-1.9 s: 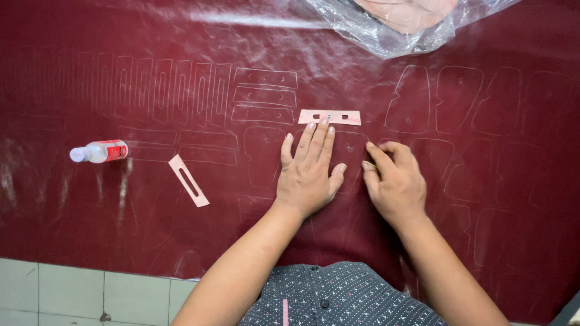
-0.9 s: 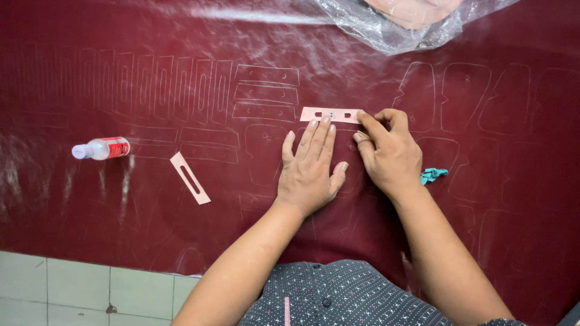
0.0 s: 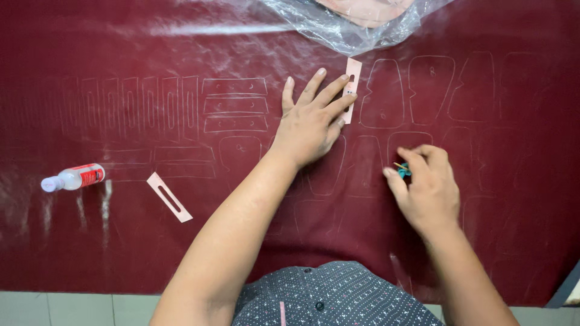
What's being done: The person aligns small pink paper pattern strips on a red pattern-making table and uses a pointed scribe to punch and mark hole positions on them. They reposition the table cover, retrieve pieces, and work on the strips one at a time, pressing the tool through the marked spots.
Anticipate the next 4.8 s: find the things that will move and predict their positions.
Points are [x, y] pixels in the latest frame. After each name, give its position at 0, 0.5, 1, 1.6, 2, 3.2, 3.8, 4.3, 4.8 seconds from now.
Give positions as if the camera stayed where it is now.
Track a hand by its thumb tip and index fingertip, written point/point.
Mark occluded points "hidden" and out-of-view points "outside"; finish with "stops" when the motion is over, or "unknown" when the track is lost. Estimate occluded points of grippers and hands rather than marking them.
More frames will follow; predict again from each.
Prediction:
pink paper strip with two small holes: [351, 91] [348, 106] [347, 95] stops
thin brass scribe: [401, 168] [400, 157] [361, 149] [359, 166] [351, 184] [349, 169] [351, 172] [351, 172] [349, 152]
small teal cloth scrap: [403, 171] [418, 194] stops
left hand: [343, 123]/[354, 95] [322, 113]/[337, 106] [339, 125]/[340, 94] [342, 117]/[348, 85] [339, 116]/[348, 85] unknown
right hand: [388, 173]/[402, 152] [387, 155]/[392, 137] [355, 149]/[353, 126] [357, 163]/[361, 143] [348, 172]/[353, 153] [340, 161]/[350, 130] [340, 160]/[352, 132] [340, 161]/[352, 131] [352, 135]/[366, 113]

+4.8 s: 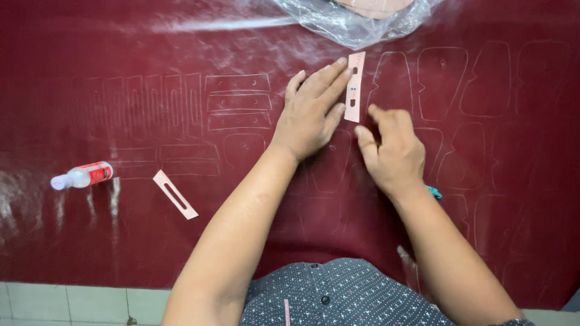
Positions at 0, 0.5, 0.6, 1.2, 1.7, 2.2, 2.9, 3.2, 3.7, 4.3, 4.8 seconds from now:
pink paper strip with two small holes: [354, 87] [352, 88] [337, 88] [300, 89] stops
thin brass scribe: [356, 147] [354, 127] [338, 125] [310, 123] [315, 122] [314, 123] [317, 125] stops
left hand: [342, 107]/[348, 71] [259, 110]/[253, 83] [260, 109]/[255, 84] [264, 108]/[266, 84] [267, 107]/[268, 84] [284, 109]/[288, 76] [296, 119]/[295, 77] [289, 111]/[296, 77] [296, 114]/[296, 78] [295, 113]/[295, 77] [292, 111]/[295, 78]
right hand: [359, 131]/[373, 107] [345, 119]/[354, 98] [334, 118]/[339, 99] [306, 116]/[300, 98] [308, 118]/[303, 99] [306, 116]/[304, 99] [308, 118]/[303, 99] [309, 118]/[304, 97] [308, 119]/[306, 94] [310, 115]/[305, 93] [310, 115]/[305, 93]

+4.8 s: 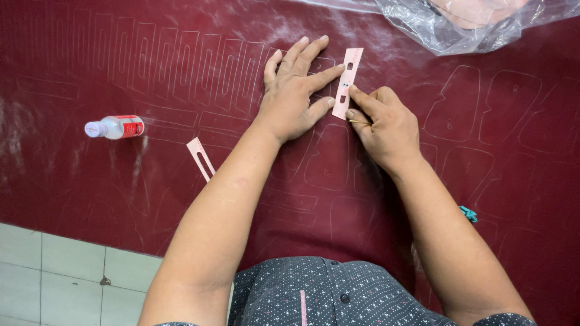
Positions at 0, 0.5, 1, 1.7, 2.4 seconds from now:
thin brass scribe: [358, 122] [358, 124] [355, 123] [412, 51] hidden
left hand: [331, 104]/[343, 71] [334, 111]/[336, 70] [334, 109]/[341, 75] [360, 117]/[344, 84] [359, 133]/[349, 133]
right hand: [348, 112]/[349, 89] [347, 114]/[351, 89] [345, 111]/[348, 90] [391, 60]/[391, 59] [335, 93]/[343, 90]

